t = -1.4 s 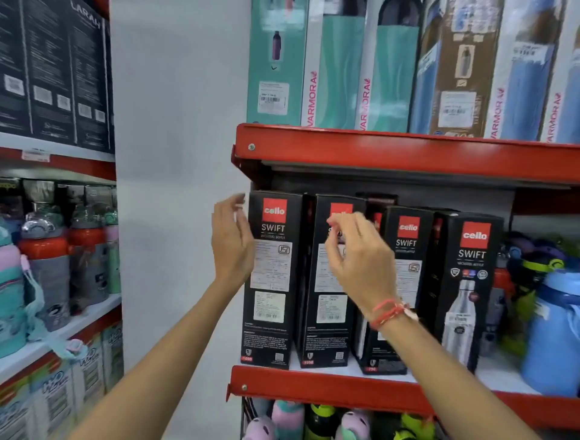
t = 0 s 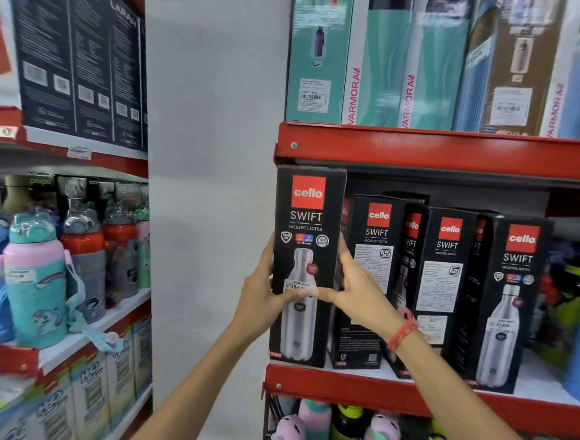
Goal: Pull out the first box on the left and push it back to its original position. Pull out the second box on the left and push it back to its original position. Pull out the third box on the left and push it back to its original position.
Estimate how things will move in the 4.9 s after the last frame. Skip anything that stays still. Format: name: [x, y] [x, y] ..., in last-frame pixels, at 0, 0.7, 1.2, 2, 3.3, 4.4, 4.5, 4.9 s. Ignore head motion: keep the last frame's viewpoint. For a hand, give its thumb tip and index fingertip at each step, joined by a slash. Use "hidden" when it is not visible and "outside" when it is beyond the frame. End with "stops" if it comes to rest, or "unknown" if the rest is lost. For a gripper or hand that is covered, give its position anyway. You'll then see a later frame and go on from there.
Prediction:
black Cello Swift bottle box: [367, 272] [369, 279] [406, 278] [393, 273] [371, 280] stops
left hand: [310, 288]/[283, 233] [309, 295]/[284, 252] [367, 282]/[332, 243] [391, 314]/[352, 244] [364, 297]/[358, 265] [458, 307]/[419, 258] [447, 301]/[412, 259] [423, 303]/[404, 271]
right hand: [303, 290]/[333, 226] [340, 282]/[392, 255] [379, 277]/[442, 225] [397, 289]/[412, 229] [417, 296]/[481, 249] [467, 305]/[483, 237] [458, 298]/[476, 236] [449, 301]/[471, 246]

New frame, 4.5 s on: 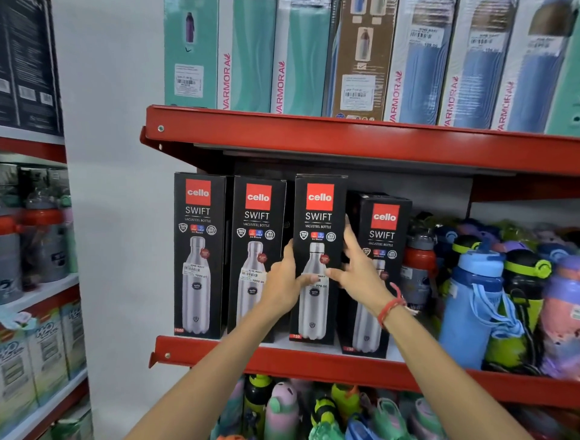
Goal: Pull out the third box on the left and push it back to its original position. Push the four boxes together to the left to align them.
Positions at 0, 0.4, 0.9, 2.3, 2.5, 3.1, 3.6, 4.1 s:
left hand: [317, 275]/[295, 237] [305, 278]/[294, 249] [285, 265]/[277, 240] [134, 290]/[159, 286] [206, 297]/[221, 286] [200, 300]/[234, 300] [250, 304]/[263, 300] [284, 304]/[291, 293]
right hand: [326, 272]/[342, 214] [326, 276]/[345, 225] [320, 261]/[334, 217] [207, 302]/[226, 282] [253, 308]/[269, 294] [253, 316]/[276, 291] [309, 314]/[320, 294] [321, 317]/[340, 288]

